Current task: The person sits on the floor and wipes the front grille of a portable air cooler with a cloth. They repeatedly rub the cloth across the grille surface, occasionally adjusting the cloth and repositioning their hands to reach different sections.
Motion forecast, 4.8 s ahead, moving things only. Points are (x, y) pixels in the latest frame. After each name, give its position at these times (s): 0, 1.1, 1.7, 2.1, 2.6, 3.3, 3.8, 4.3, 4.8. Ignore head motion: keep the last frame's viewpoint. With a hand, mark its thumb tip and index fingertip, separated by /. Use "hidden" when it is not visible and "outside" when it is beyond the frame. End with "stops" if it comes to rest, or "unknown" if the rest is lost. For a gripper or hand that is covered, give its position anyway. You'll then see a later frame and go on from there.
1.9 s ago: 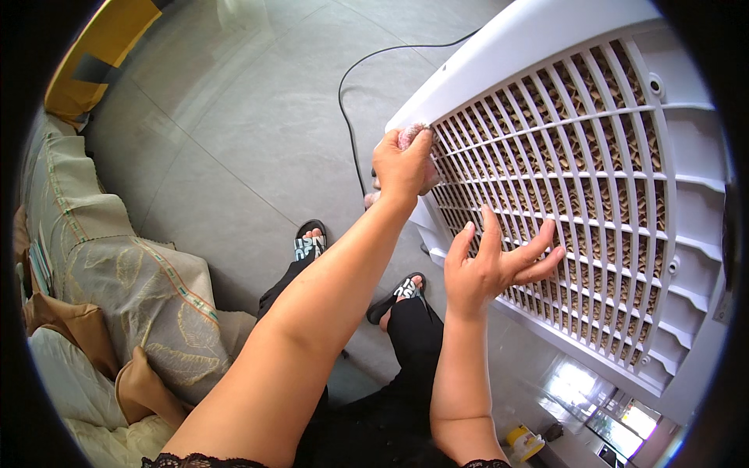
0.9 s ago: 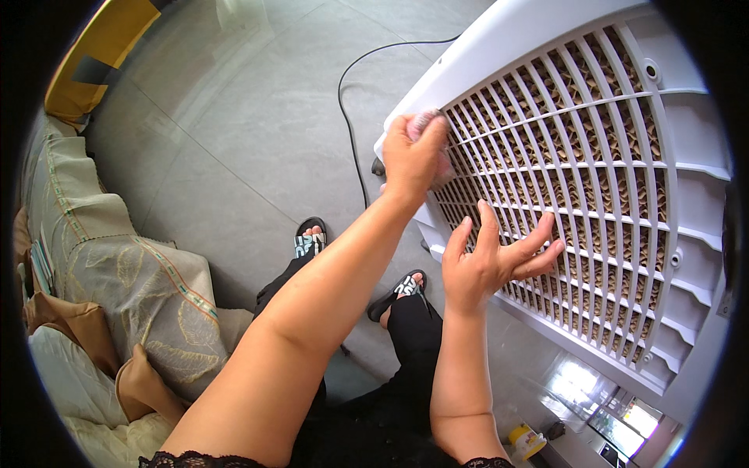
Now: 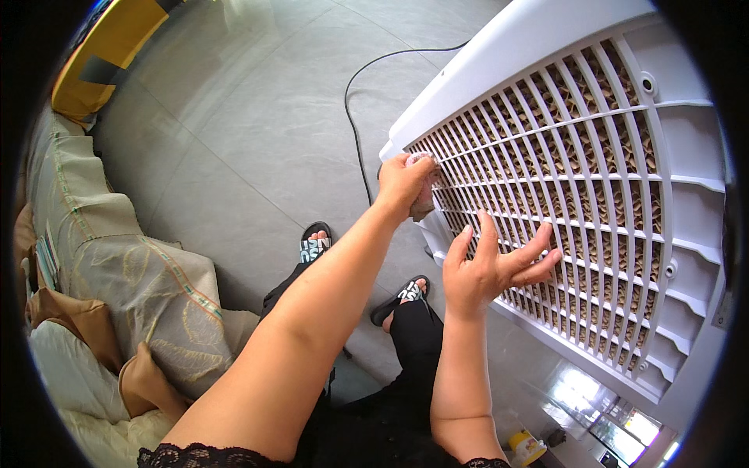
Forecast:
pink cleaning cloth: (423, 187) (414, 185) (414, 185) (405, 192) (410, 191) (398, 192) (404, 188) (419, 196) (433, 204)
left hand: (428, 158)/(429, 162) (420, 156)/(421, 156) (416, 157)/(413, 157) (415, 155)/(414, 159) (416, 161)/(415, 164) (411, 161)/(408, 157) (416, 172)/(413, 168) (429, 184)/(426, 182) (438, 198)/(437, 191)

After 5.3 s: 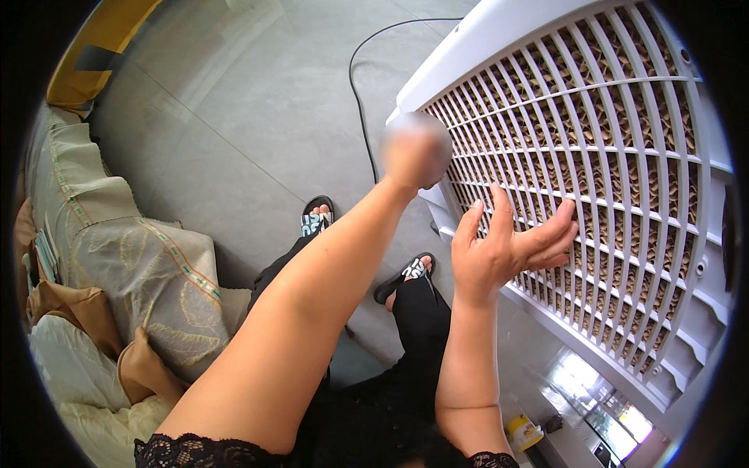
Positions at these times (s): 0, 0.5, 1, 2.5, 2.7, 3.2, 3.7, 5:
pink cleaning cloth: (433, 158) (425, 156) (420, 187) (432, 176) (443, 212) (440, 178) (427, 193) (442, 157)
left hand: (436, 160)/(438, 155) (427, 150)/(426, 140) (434, 162)/(433, 160) (431, 146)/(435, 144) (449, 179)/(453, 180) (445, 157)/(446, 157) (437, 159)/(439, 168) (440, 145)/(434, 143)
right hand: (487, 204)/(497, 192) (487, 203)/(500, 189) (488, 206)/(498, 193) (490, 221)/(512, 202) (487, 219)/(505, 199) (485, 214)/(497, 196) (485, 213)/(497, 195) (474, 215)/(491, 198)

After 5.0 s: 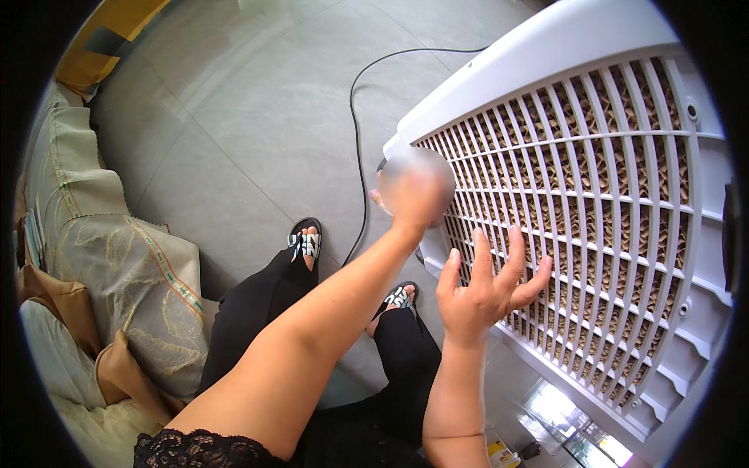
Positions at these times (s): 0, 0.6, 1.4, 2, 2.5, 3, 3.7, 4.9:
pink cleaning cloth: (433, 190) (434, 181) (430, 199) (430, 196) (440, 184) (436, 190) (432, 200) (444, 201)
left hand: (432, 177)/(427, 175) (433, 174)/(428, 170) (435, 174)/(434, 174) (432, 181)/(430, 177) (443, 178)/(439, 171) (440, 174)/(435, 169) (451, 175)/(448, 176) (453, 172)/(453, 180)

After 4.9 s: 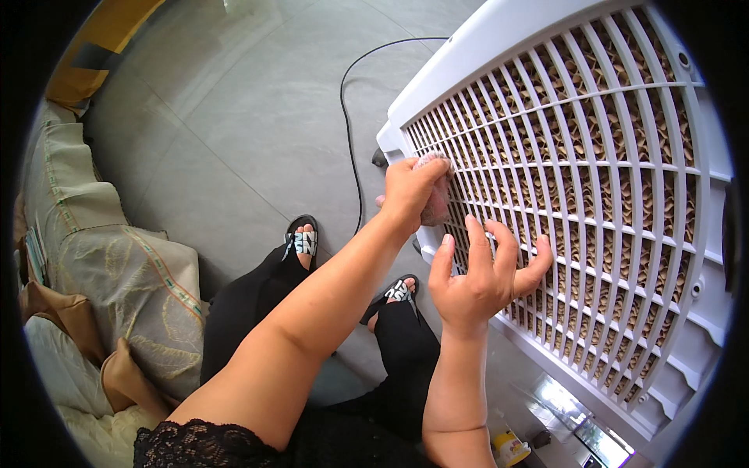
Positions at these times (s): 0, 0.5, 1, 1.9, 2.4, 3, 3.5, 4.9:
pink cleaning cloth: (435, 191) (444, 186) (440, 175) (444, 181) (440, 194) (431, 205) (438, 244) (450, 193)
left hand: (443, 161)/(444, 170) (449, 158)/(449, 165) (450, 155)/(448, 161) (452, 152)/(453, 159) (447, 164)/(445, 173) (433, 161)/(433, 169) (447, 200)/(462, 213) (459, 162)/(459, 167)
right hand: (457, 240)/(475, 226) (457, 240)/(476, 227) (457, 241)/(475, 227) (458, 242)/(476, 230) (453, 253)/(470, 242) (452, 249)/(467, 239) (466, 265)/(487, 248) (493, 245)/(504, 233)

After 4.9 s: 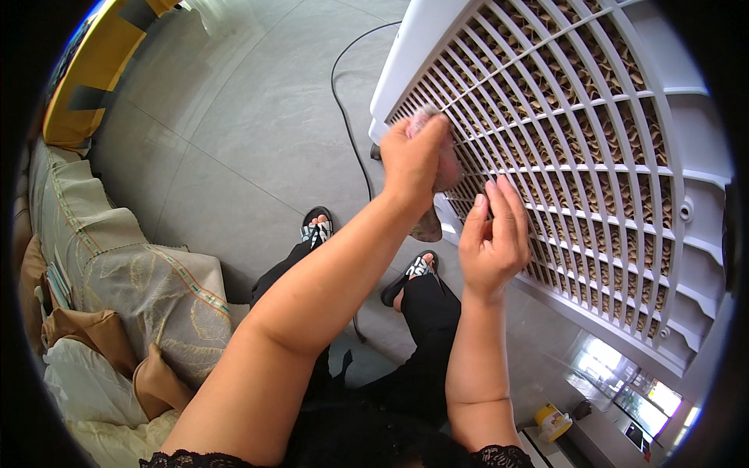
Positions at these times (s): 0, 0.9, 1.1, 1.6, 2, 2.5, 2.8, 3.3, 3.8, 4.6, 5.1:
pink cleaning cloth: (442, 156) (444, 147) (453, 162) (452, 140) (457, 153) (458, 153) (456, 153) (465, 148) (465, 150) (466, 135) (475, 148)
left hand: (446, 126)/(447, 131) (450, 117)/(453, 125) (460, 126)/(461, 136) (458, 112)/(459, 121) (460, 116)/(464, 128) (462, 114)/(463, 126) (461, 114)/(465, 125) (472, 111)/(473, 121) (474, 112)/(473, 122) (479, 102)/(478, 110) (487, 113)/(485, 119)

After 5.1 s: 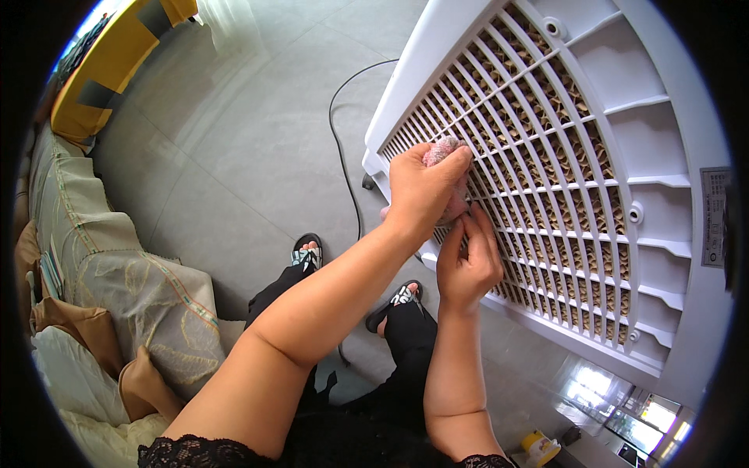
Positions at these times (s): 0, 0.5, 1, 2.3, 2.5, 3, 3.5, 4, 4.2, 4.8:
pink cleaning cloth: (453, 181) (461, 178) (447, 166) (453, 156) (449, 152) (459, 169) (458, 158) (483, 149) (488, 139) (502, 128)
left hand: (465, 150)/(464, 155) (473, 148)/(471, 154) (463, 134)/(462, 139) (456, 121)/(453, 128) (448, 111)/(449, 120) (446, 147)/(452, 131) (462, 137)/(468, 120) (481, 126)/(490, 105) (521, 97)/(514, 96) (541, 87)/(518, 78)
right hand: (464, 221)/(468, 214) (463, 222)/(465, 217) (463, 223)/(463, 217) (457, 225)/(460, 217) (456, 223)/(459, 217) (450, 223)/(453, 215) stops

